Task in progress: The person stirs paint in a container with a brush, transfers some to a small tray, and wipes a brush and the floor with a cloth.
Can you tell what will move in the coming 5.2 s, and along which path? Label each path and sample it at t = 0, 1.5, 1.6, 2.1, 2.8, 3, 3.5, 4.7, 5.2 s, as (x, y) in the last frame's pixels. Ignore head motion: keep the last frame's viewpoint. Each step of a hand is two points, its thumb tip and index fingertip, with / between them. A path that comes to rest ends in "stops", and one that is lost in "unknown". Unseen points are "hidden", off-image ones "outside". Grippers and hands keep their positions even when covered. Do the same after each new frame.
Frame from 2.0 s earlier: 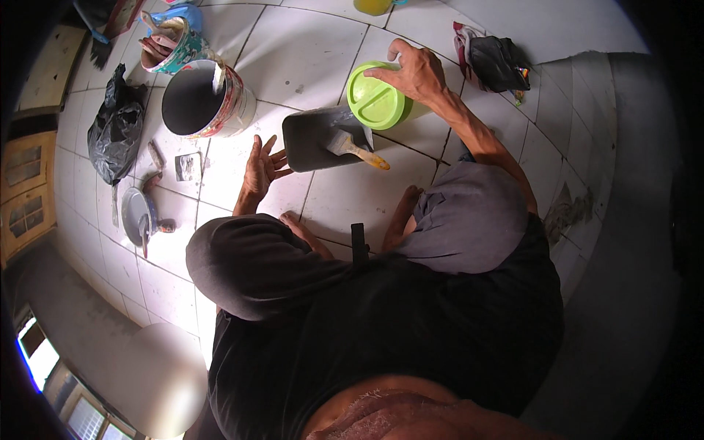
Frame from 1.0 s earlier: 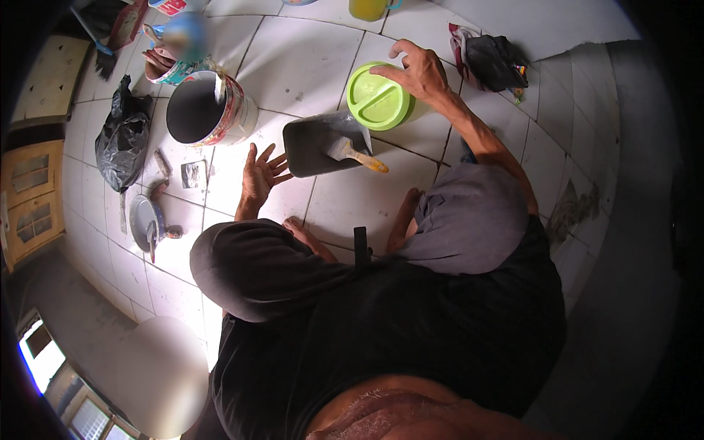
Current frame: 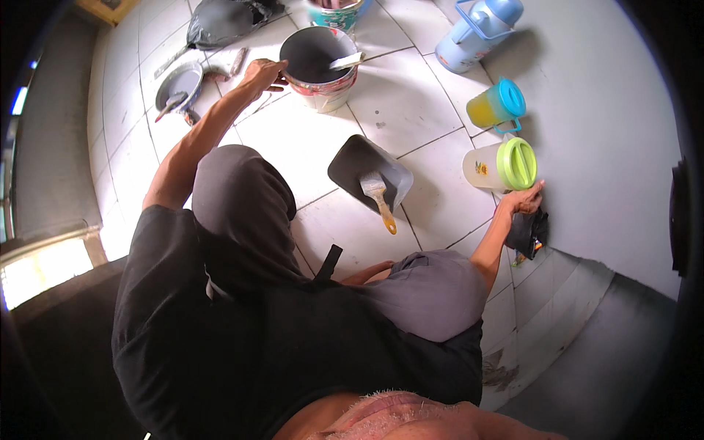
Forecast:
white and red paint bucket: (320, 66) (358, 82) (365, 78) (374, 61) (371, 95) (370, 99) (363, 104) (363, 112) (372, 113)
paint-stained pale stirring stick: (345, 62) (385, 76) (389, 69) (400, 76) (409, 100) (409, 111) (404, 127) (400, 142) (403, 142)
left hand: (287, 62)/(286, 71) (333, 58)/(327, 51) (345, 46)/(336, 36) (361, 29)/(350, 17) (368, 75)/(359, 49) (367, 85)/(363, 57) (367, 105)/(369, 78) (372, 129)/(384, 103) (372, 125)/(379, 103)
right hand: (544, 180)/(533, 185) (407, 95)/(409, 91) (409, 90)/(411, 84) (423, 100)/(426, 100) (419, 118)/(429, 122) (416, 124)/(424, 131) (407, 138)/(414, 146) (402, 148)/(406, 156) (401, 148)/(405, 155)

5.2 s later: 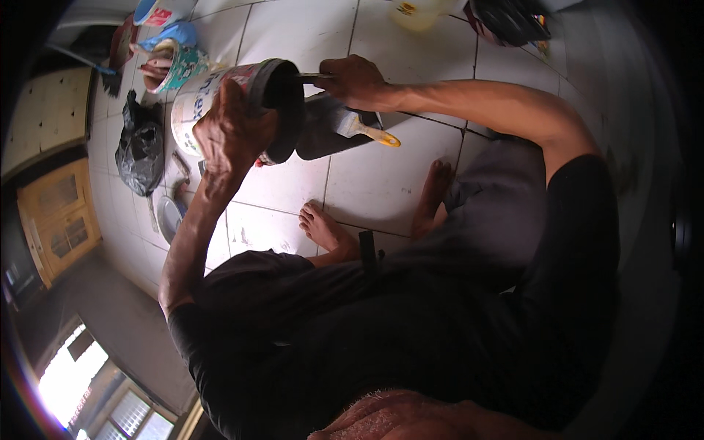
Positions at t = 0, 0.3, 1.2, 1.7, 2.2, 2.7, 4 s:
white and red paint bucket: (239, 110) (260, 103) (205, 107) (198, 114) stops
paint-stained pale stirring stick: (312, 77) (294, 63) (220, 90) (196, 118) stops
yellow-handled paintbrush: (365, 130) (365, 130) (365, 130) (338, 113) (333, 115) (356, 115) (348, 132)
left hand: (260, 109)/(239, 94) (222, 102)/(203, 103) (167, 127)/(172, 126) (163, 141)/(171, 144) (196, 174)/(205, 183) (279, 145)/(289, 145) (293, 129)/(291, 125)
right hand: (316, 83)/(328, 81) (293, 67)/(304, 55) (367, 123)/(387, 99) (348, 113)/(346, 111) (348, 115)/(351, 117) (367, 106)/(373, 100) (363, 124)/(361, 120)

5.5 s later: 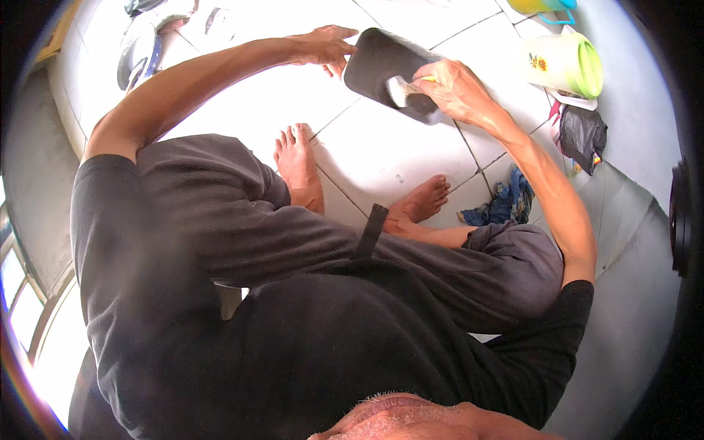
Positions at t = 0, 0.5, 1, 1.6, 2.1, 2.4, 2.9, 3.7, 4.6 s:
yellow-handled paintbrush: (412, 87) (408, 56) (395, 83) (428, 99) (435, 85) (438, 76) (422, 87) (414, 53) (409, 95)
left hand: (356, 60)/(354, 35) (359, 48)/(342, 34) (358, 48)/(341, 37) (354, 47)/(338, 35) (354, 47)/(348, 39) (355, 46)/(342, 36) (357, 46)/(346, 53) (361, 47)/(341, 38) (358, 48)/(338, 37)
right hand: (421, 84)/(421, 81) (414, 61)/(423, 67) (403, 91)/(410, 89) (440, 97)/(439, 88) (437, 82)/(446, 78) (454, 88)/(464, 86) (430, 79)/(433, 82) (429, 52)/(428, 52) (430, 100)/(429, 99)

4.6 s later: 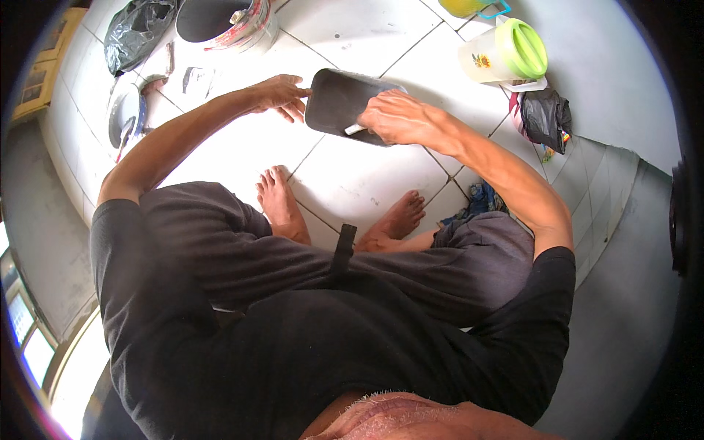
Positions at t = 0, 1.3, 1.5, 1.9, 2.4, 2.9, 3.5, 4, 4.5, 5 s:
yellow-handled paintbrush: (362, 124) (386, 126) (358, 119) (348, 100) (351, 83) (360, 125) (362, 96) (385, 109) (352, 118) (337, 86)
left hand: (314, 90)/(298, 82) (309, 90)/(301, 84) (310, 87)/(305, 84) (314, 91)/(300, 82) (312, 89)/(302, 82) (308, 88)/(307, 86) (309, 88)/(309, 88) (311, 88)/(309, 97) stops
right hand: (381, 124)/(381, 124) (377, 123)/(391, 118) (363, 113)/(373, 113) (353, 92)/(357, 98) (363, 87)/(366, 90) (359, 122)/(364, 114) (377, 101)/(382, 96) (403, 119)/(411, 113) (354, 115)/(369, 115) (346, 98)/(352, 99)

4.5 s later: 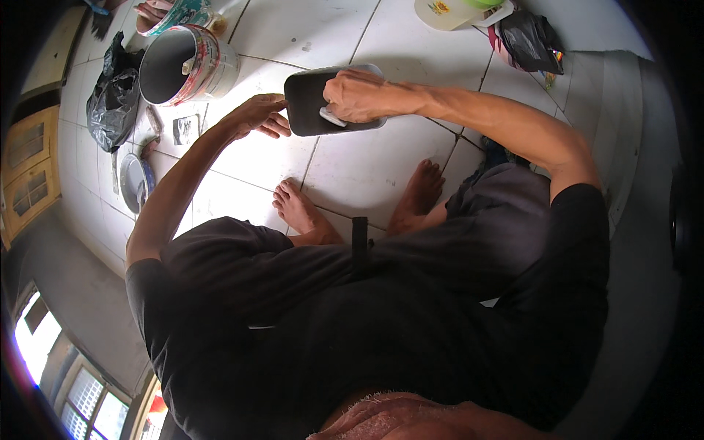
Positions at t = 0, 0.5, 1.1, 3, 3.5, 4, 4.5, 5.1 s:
yellow-handled paintbrush: (333, 113) (306, 89) (346, 116) (346, 95) (340, 108) (341, 89) (337, 112) (331, 76)
left hand: (289, 97)/(293, 107) (288, 97)/(294, 104) (288, 98)/(293, 104) (293, 100)/(286, 71) (292, 100)/(292, 73) stops
right hand: (334, 110)/(349, 104) (319, 97)/(325, 95) (361, 110)/(364, 105) (354, 87)/(354, 80) (350, 102)/(358, 97) (358, 81)/(358, 81) (347, 101)/(353, 97) (342, 69)/(347, 66)

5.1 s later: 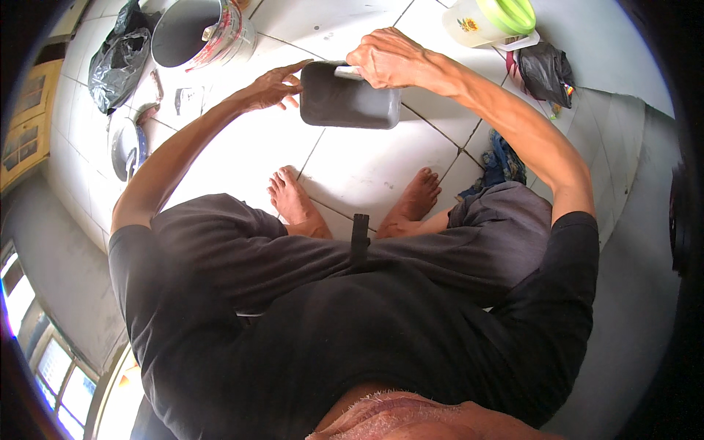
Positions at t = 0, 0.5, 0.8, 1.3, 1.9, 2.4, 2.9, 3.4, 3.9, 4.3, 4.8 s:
yellow-handled paintbrush: (352, 70) (375, 86) (363, 111) (367, 110) (372, 109) (333, 78) (335, 112) (352, 99) (364, 81) (364, 112) (368, 78)
right hand: (364, 65)/(369, 64) (388, 91)/(399, 92) (373, 108)/(384, 105) (342, 94)/(355, 84) (375, 105)/(387, 97) (347, 83)/(349, 79) (356, 109)/(354, 110) (367, 93)/(377, 90) (386, 87)/(389, 85) (373, 108)/(385, 102) (374, 67)/(381, 67)

